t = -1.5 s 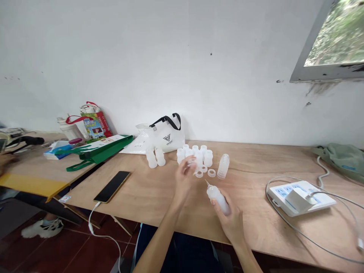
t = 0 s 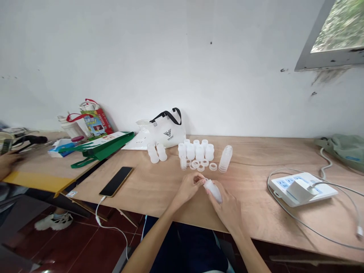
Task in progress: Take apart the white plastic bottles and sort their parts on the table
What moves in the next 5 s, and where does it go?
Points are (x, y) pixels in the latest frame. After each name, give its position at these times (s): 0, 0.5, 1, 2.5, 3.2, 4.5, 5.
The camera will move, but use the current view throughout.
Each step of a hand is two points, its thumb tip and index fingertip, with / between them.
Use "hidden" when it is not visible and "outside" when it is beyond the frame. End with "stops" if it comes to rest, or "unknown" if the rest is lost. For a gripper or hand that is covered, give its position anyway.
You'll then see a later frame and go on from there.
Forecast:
white plastic bottle: (213, 191) (213, 192) (218, 191) (209, 192) (208, 175) (226, 165) (236, 151)
white plastic screw ring: (208, 184) (206, 186) (211, 183) (203, 187) (201, 172) (199, 169) (205, 176)
white pointed nozzle insert: (204, 180) (202, 182) (207, 176) (183, 152) (182, 152) hidden hidden
left hand: (207, 180)/(207, 183) (205, 181)/(203, 184) (209, 170)/(206, 176) (179, 159)/(185, 158) (182, 158)/(182, 154) (202, 172)/(199, 166) (205, 180)/(207, 178)
right hand: (210, 191)/(212, 182) (208, 192)/(208, 185) (216, 189)/(213, 183) (206, 192)/(206, 185) (204, 178)/(203, 169) (219, 166)/(225, 160) (234, 151)/(239, 148)

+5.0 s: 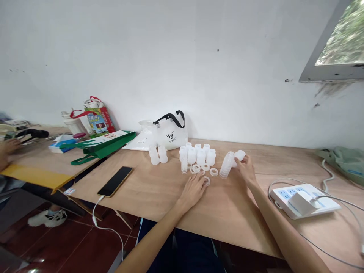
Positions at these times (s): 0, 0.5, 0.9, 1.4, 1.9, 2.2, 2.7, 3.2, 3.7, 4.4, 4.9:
white plastic bottle: (239, 158) (220, 155) stops
white plastic bottle: (154, 155) (154, 155) (154, 155) (153, 154) (148, 154) (187, 166) (221, 200) (221, 203) (237, 193) (249, 192) (241, 201)
clear plastic cap: (152, 148) (152, 148) (152, 148) (151, 147) (140, 150) (173, 158) (208, 179) (212, 186) (226, 172) (233, 161) (232, 149)
white plastic screw ring: (206, 181) (207, 177) (209, 174) stops
white plastic screw ring: hidden hidden hidden hidden hidden (180, 161) (213, 187) (216, 192) (232, 180) (245, 177) (238, 191)
white pointed nozzle insert: hidden hidden hidden hidden hidden hidden hidden hidden hidden (243, 170) (236, 184)
left hand: (205, 184)/(207, 183) (207, 188)/(208, 186) (196, 175)/(196, 167) (159, 158)/(144, 151) (155, 153)/(146, 151) (188, 165)/(177, 155) (209, 182)/(211, 176) (219, 189)/(219, 184) (233, 171)/(232, 171) (250, 164)/(236, 162) (235, 152)/(238, 146)
right hand: (236, 157)/(241, 154) (223, 160)/(222, 159) (224, 161)/(222, 160) (230, 160)/(227, 156) (234, 155)/(233, 152) (241, 152)/(238, 150) (216, 197)/(211, 196) (214, 198)/(213, 192) (230, 183)/(229, 188) (243, 181)/(240, 184) (235, 197)/(238, 195)

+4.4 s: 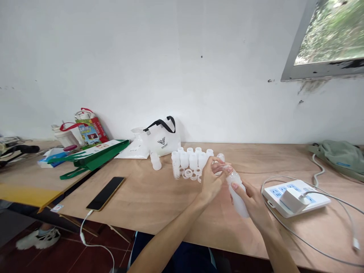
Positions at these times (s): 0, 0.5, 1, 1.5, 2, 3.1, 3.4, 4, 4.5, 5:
white plastic bottle: (238, 194) (233, 204) (227, 205) (210, 203) (202, 192) (202, 193) (202, 193) (201, 189) (199, 189) (206, 181)
clear plastic cap: (220, 165) (221, 151) (219, 154) stops
white plastic screw ring: (233, 179) (229, 194) (223, 195) (207, 197) (198, 190) (198, 192) (199, 191) (198, 187) (193, 187) (200, 178)
white pointed nozzle insert: (230, 172) (227, 187) (219, 190) (200, 194) (170, 154) (174, 159) (174, 160) (174, 161) (174, 161) hidden
left hand: (235, 167)/(222, 165) (224, 154)/(227, 148) (222, 188)/(223, 187) (203, 193)/(204, 196) (170, 154)/(171, 156) (176, 165)/(177, 164) (174, 165)/(176, 163) (180, 175)/(181, 166) (194, 184)/(195, 185) (195, 175)/(200, 169)
right hand: (231, 184)/(230, 187) (226, 200)/(230, 197) (221, 201)/(220, 196) (205, 203)/(206, 198) (197, 196)/(198, 190) (198, 197)/(197, 190) (198, 196)/(197, 189) (198, 191)/(197, 188) (197, 192)/(195, 184) (206, 184)/(210, 175)

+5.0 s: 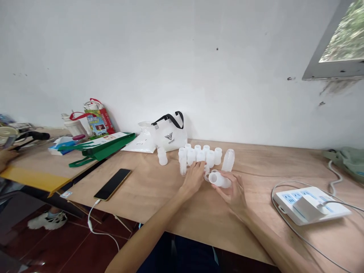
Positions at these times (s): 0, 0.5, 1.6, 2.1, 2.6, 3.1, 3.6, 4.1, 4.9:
white plastic bottle: (220, 180) (200, 184) (178, 150) stops
white plastic bottle: (162, 156) (162, 156) (162, 156) (162, 156) (162, 156) (161, 154) (157, 164) (178, 207) (175, 219)
clear plastic cap: (161, 149) (161, 149) (161, 149) (161, 149) (161, 149) (160, 148) (150, 158) (167, 190) (169, 206)
white plastic screw ring: (207, 176) hidden (214, 182) stops
white plastic screw ring: hidden hidden hidden hidden hidden hidden (156, 161) (177, 195) (181, 204)
left hand: (203, 172)/(208, 167) (205, 190)/(201, 176) (179, 154)/(175, 148) (181, 155)/(179, 152) unknown
right hand: (215, 183)/(221, 174) (211, 188)/(209, 174) (205, 191)/(201, 189) (205, 191)/(201, 189) (205, 192)/(201, 189) (205, 192)/(200, 188) (205, 194)/(200, 191) (181, 212)/(182, 201) (183, 216)/(185, 198)

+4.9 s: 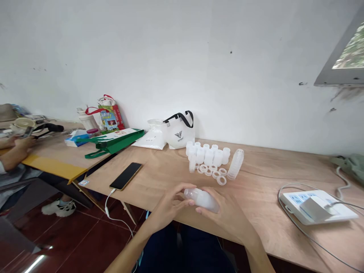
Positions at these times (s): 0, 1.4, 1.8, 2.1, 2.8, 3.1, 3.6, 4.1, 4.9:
white plastic bottle: (205, 200) (203, 197) (211, 186) (208, 190) (202, 198) (200, 192) (225, 182) stops
clear plastic cap: (189, 194) (186, 191) (169, 180) (181, 196) hidden hidden hidden hidden (181, 138)
white plastic screw ring: (195, 196) (194, 193) (204, 180) (200, 185) (195, 195) (196, 187) (218, 176) stops
white pointed nozzle insert: hidden hidden (200, 176) (195, 180) (192, 193) (192, 184) (191, 157) (195, 146) (194, 151)
left hand: (194, 200)/(196, 189) (190, 192)/(188, 185) (165, 172)/(167, 174) (187, 188)/(189, 188) (189, 192)/(192, 194) (187, 185)/(190, 188) (191, 159)/(191, 162) (192, 150)/(195, 150) (184, 142)/(183, 134)
right hand: (198, 207)/(198, 191) (192, 201)/(192, 193) (202, 188)/(204, 178) (200, 193)/(201, 183) (197, 200)/(197, 194) (198, 193)/(199, 188) (217, 182)/(218, 174) stops

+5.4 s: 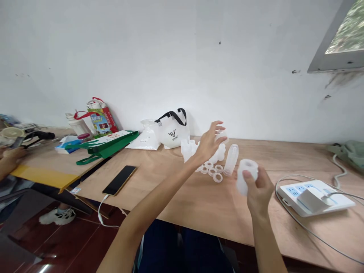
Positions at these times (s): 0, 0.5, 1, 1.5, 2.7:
white plastic bottle: (246, 177) (256, 176) (225, 180) (221, 175) (235, 169)
clear plastic cap: (220, 133) (237, 144) (239, 147) stops
white plastic screw ring: (248, 167) (259, 165) (218, 170) (212, 170) (219, 168)
left hand: (227, 138)/(224, 125) (239, 152)/(246, 141) (224, 170)/(225, 167) (215, 167)/(213, 169) (214, 170)/(222, 162)
right hand: (242, 170)/(243, 165) (256, 166)/(254, 165) (218, 178)/(225, 167) (215, 178)/(221, 173) (228, 169)/(237, 166)

